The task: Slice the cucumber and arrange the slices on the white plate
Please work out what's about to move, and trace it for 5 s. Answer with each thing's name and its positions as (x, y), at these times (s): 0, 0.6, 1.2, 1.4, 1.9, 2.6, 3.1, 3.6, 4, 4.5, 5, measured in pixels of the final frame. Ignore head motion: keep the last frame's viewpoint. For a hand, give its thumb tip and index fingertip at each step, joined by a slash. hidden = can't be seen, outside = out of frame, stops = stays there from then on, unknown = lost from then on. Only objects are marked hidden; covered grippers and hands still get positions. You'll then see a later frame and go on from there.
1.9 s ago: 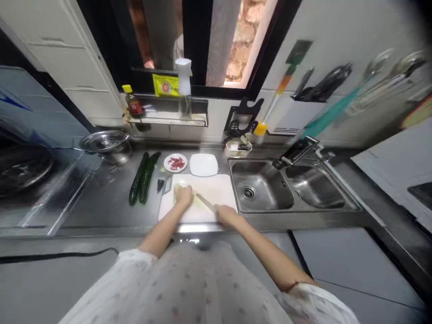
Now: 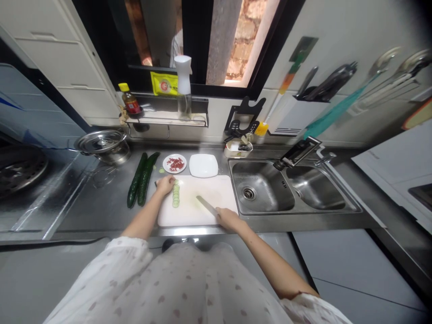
kitchen knife with black handle: (211, 208) (211, 208) (227, 201) (227, 198) stops
white square plate: (203, 166) (203, 166) (203, 166) (203, 166) (203, 166) (205, 165) (205, 166) (204, 182) (201, 193) (201, 197) (200, 198)
left hand: (173, 182)/(174, 179) (173, 183)/(174, 180) (174, 179)/(175, 176) (183, 178)/(183, 175) (191, 176)/(190, 176) (193, 175)/(193, 177) (192, 174)/(193, 178) (186, 191)/(186, 196) (183, 204)/(183, 208) (183, 209)/(183, 212) (182, 211)/(182, 213)
right hand: (219, 216)/(216, 214) (219, 216)/(217, 214) (228, 197)/(227, 200) (229, 197)/(232, 197) (230, 197)/(234, 196) unknown

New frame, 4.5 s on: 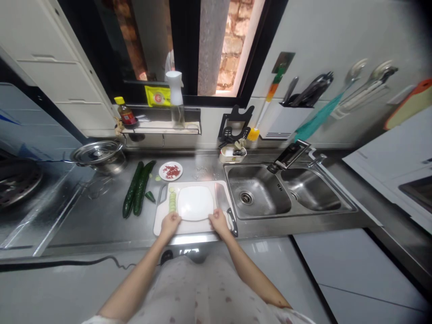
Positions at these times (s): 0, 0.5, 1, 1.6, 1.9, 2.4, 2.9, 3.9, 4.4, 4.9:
thin cucumber slice: hidden hidden (172, 211) (172, 211) (172, 212) (178, 205) (187, 200) (189, 196) stops
left hand: (179, 216)/(179, 219) (179, 218)/(179, 220) (167, 215)/(166, 215) (170, 212)/(167, 212) (169, 213)/(169, 212) (177, 204)/(174, 205) (187, 199)/(184, 198) (189, 191)/(189, 192) (190, 194)/(187, 186) (193, 196)/(191, 188)

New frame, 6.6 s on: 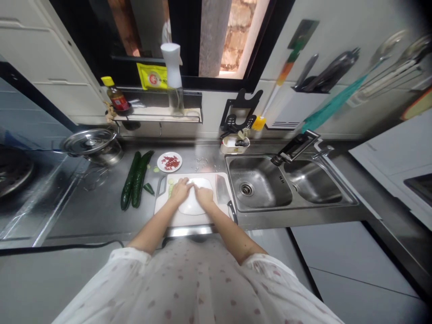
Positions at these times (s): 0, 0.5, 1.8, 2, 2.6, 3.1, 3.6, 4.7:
thin cucumber slice: hidden hidden hidden (172, 201) (172, 201) (171, 201) hidden (186, 196)
left hand: (189, 187)/(194, 185) (188, 188)/(193, 185) (178, 192)/(180, 187) (169, 199)/(169, 194) (172, 202)/(168, 200) (171, 203)/(169, 201) unknown
right hand: (197, 189)/(195, 186) (196, 190)/(196, 187) (198, 194)/(198, 192) (199, 198)/(199, 196) (203, 206)/(201, 201) (203, 207)/(201, 202) (203, 206)/(200, 202) (190, 191)/(190, 196)

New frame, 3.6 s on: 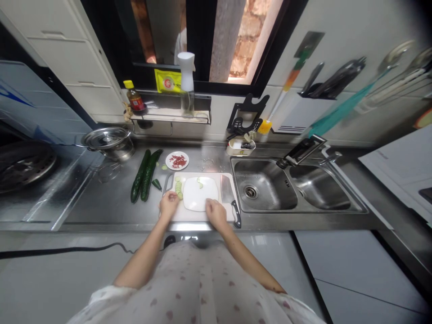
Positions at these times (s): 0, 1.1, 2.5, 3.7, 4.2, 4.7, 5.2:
thin cucumber slice: hidden (193, 191) (194, 191) (200, 184) stops
right hand: (208, 203)/(206, 199) (197, 186)/(197, 191) (197, 189)/(199, 193) (206, 182)/(205, 182) stops

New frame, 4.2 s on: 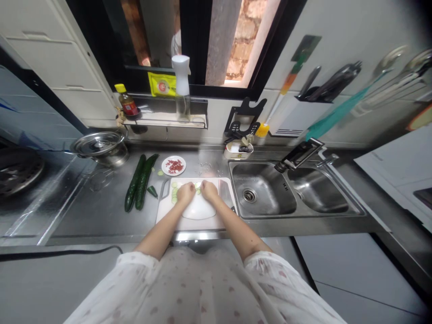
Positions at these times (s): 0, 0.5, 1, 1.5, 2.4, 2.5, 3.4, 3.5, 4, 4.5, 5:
left hand: (193, 188)/(193, 189) (193, 188)/(193, 188) (194, 195)/(198, 190) (193, 195)/(197, 191) (193, 194)/(199, 191) (193, 194)/(199, 191) (195, 193)/(197, 193) (195, 193)/(197, 193) (194, 193)/(196, 195) (194, 193)/(197, 193) (179, 204)/(182, 200)
right hand: (204, 186)/(203, 186) (203, 186)/(202, 185) (203, 186)/(201, 184) (203, 187)/(201, 184) (200, 191)/(200, 192) (200, 191)/(200, 192) (201, 192)/(199, 192) (201, 192)/(200, 191) (203, 193)/(202, 191) (205, 197)/(204, 190) (207, 205)/(204, 200)

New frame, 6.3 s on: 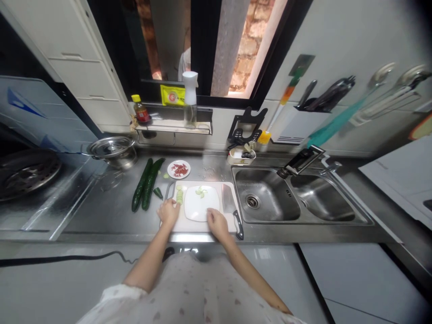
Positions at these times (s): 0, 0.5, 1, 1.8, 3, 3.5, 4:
thin cucumber slice: (178, 202) (178, 201) (181, 198) (196, 196) (206, 195) (208, 201) (208, 202)
left hand: (178, 203)/(175, 203) (178, 202)/(177, 203) (181, 197)/(178, 198) (195, 195)/(193, 193) (208, 198)/(205, 190) (207, 205)/(208, 198) (208, 204)/(209, 199)
right hand: (210, 213)/(207, 209) (210, 214)/(207, 210) (209, 212)/(206, 208) (201, 194)/(199, 197) (211, 198)/(208, 201) (213, 205)/(211, 208) (213, 206)/(212, 207)

